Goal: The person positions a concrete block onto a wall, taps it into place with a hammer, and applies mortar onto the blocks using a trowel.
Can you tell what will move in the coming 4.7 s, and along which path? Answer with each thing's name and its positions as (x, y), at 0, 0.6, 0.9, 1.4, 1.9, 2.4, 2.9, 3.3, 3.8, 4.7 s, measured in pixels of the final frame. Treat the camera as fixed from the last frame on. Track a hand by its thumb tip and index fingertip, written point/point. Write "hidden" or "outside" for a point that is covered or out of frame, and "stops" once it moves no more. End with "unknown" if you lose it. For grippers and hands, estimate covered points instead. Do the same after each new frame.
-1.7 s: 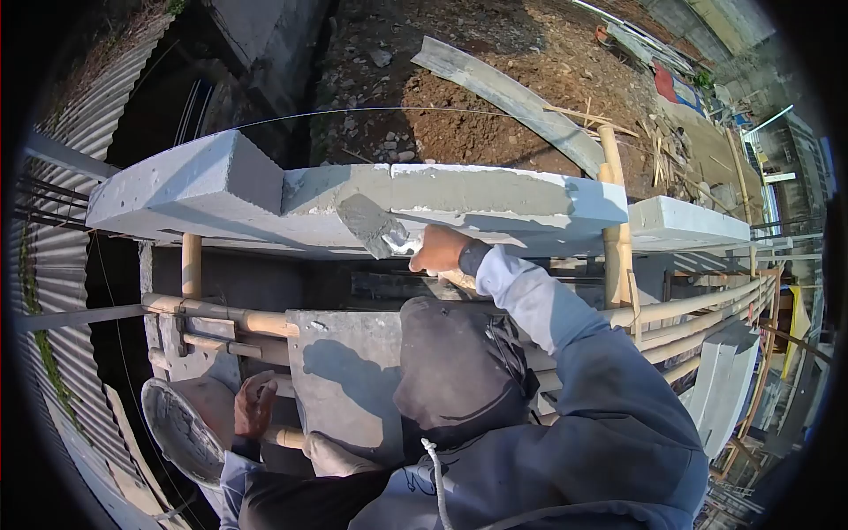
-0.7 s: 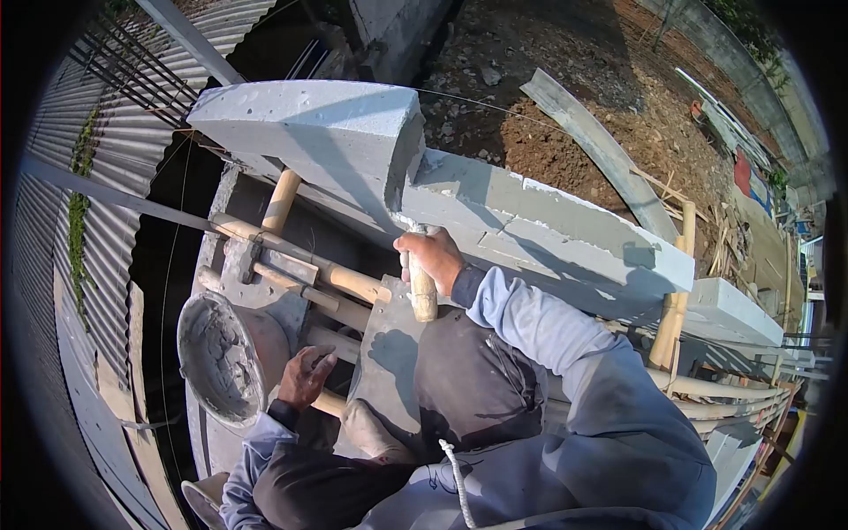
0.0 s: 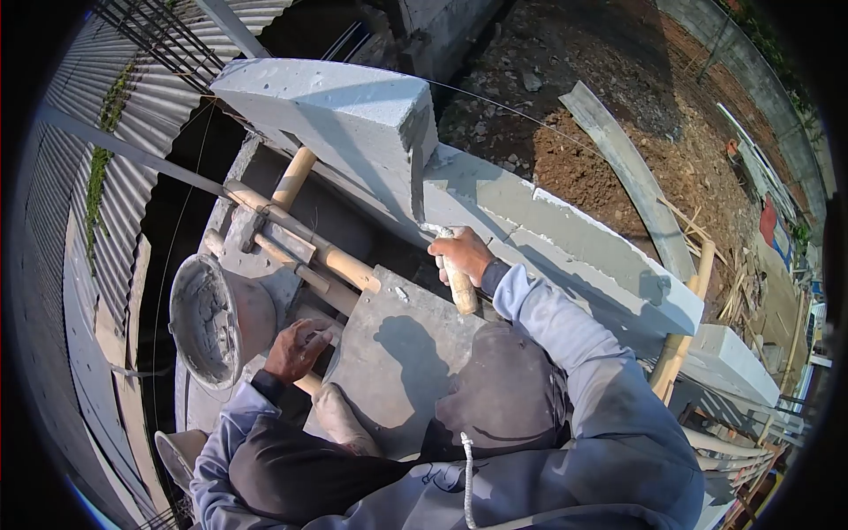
metal trowel with wooden handle: (425, 227) (427, 205) (438, 243) (419, 269) (426, 235) (408, 204) (444, 190) (436, 259) (438, 247) (482, 196)
left hand: (328, 337)/(327, 326) (326, 340)/(325, 330) (340, 334)/(339, 323) (329, 342)/(326, 331) (320, 348)/(317, 337) (319, 356)/(317, 345) (324, 352)/(321, 341) (331, 349)/(328, 337) (327, 351)/(325, 341) (323, 352)/(322, 339)
right hand: (434, 247)/(439, 249) (434, 232)/(437, 235) (450, 263)/(449, 262) (431, 286)/(435, 285) (439, 258)/(440, 255) (402, 222)/(403, 228) (448, 211)/(450, 216) (448, 275)/(450, 275) (447, 267)/(450, 270) (482, 215)/(496, 216)

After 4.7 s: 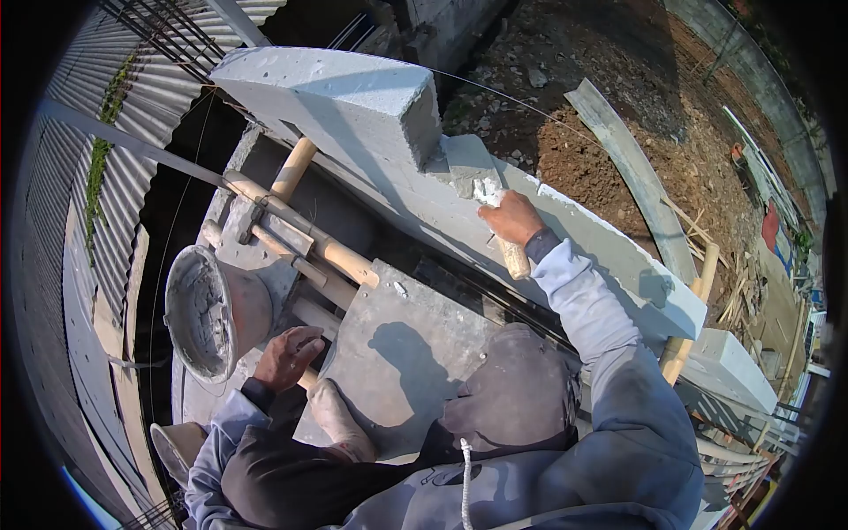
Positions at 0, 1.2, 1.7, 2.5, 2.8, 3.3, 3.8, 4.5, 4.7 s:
metal trowel with wooden handle: (485, 189) (482, 198) (484, 205) (646, 308) (538, 308) (613, 333) (579, 340) (559, 321) (577, 322)
left hand: (318, 347)/(317, 334) (321, 348)/(320, 336) (325, 345)/(323, 333) (351, 311)/(350, 302) (347, 311)/(347, 303) (360, 308)/(358, 300) (357, 310)/(354, 301) (352, 317)/(350, 307) (352, 320)/(348, 311)
right hand: (485, 210)/(499, 211) (493, 212)/(501, 200) (493, 220)/(505, 212) (636, 328)/(638, 324) (551, 334)/(554, 333) (608, 352)/(600, 352) (583, 363)/(580, 362) (559, 348)/(561, 347) (581, 347)/(587, 340)

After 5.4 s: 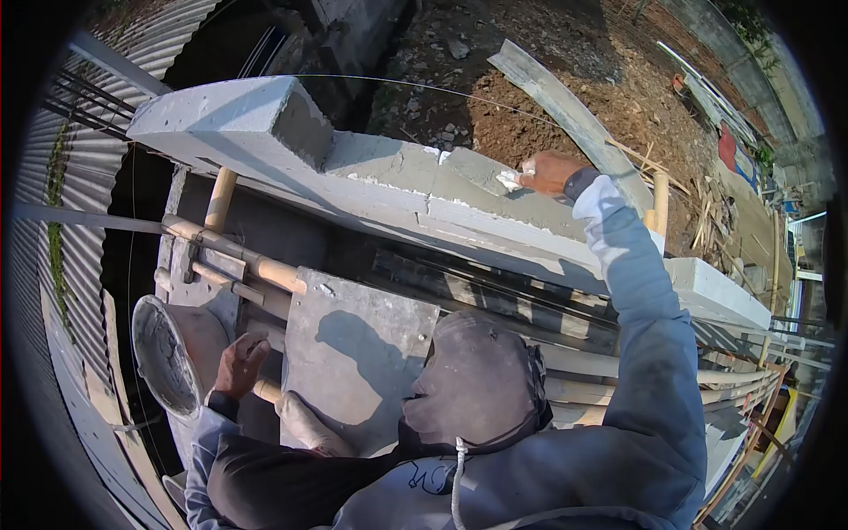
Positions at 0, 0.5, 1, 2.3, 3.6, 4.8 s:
metal trowel with wooden handle: (505, 180) (546, 161) (530, 204) (622, 243) (535, 299) (625, 188)
left hand: (265, 346)/(264, 337) (254, 351)/(253, 343) (257, 339)/(256, 330) (267, 334)/(267, 327) (260, 340)/(259, 335) (239, 357)/(238, 351)
right hand: (520, 181)/(536, 177) (551, 167)/(569, 161) (546, 218)/(553, 215) (630, 253)/(623, 256) (534, 310)/(541, 300) (637, 194)/(640, 194)

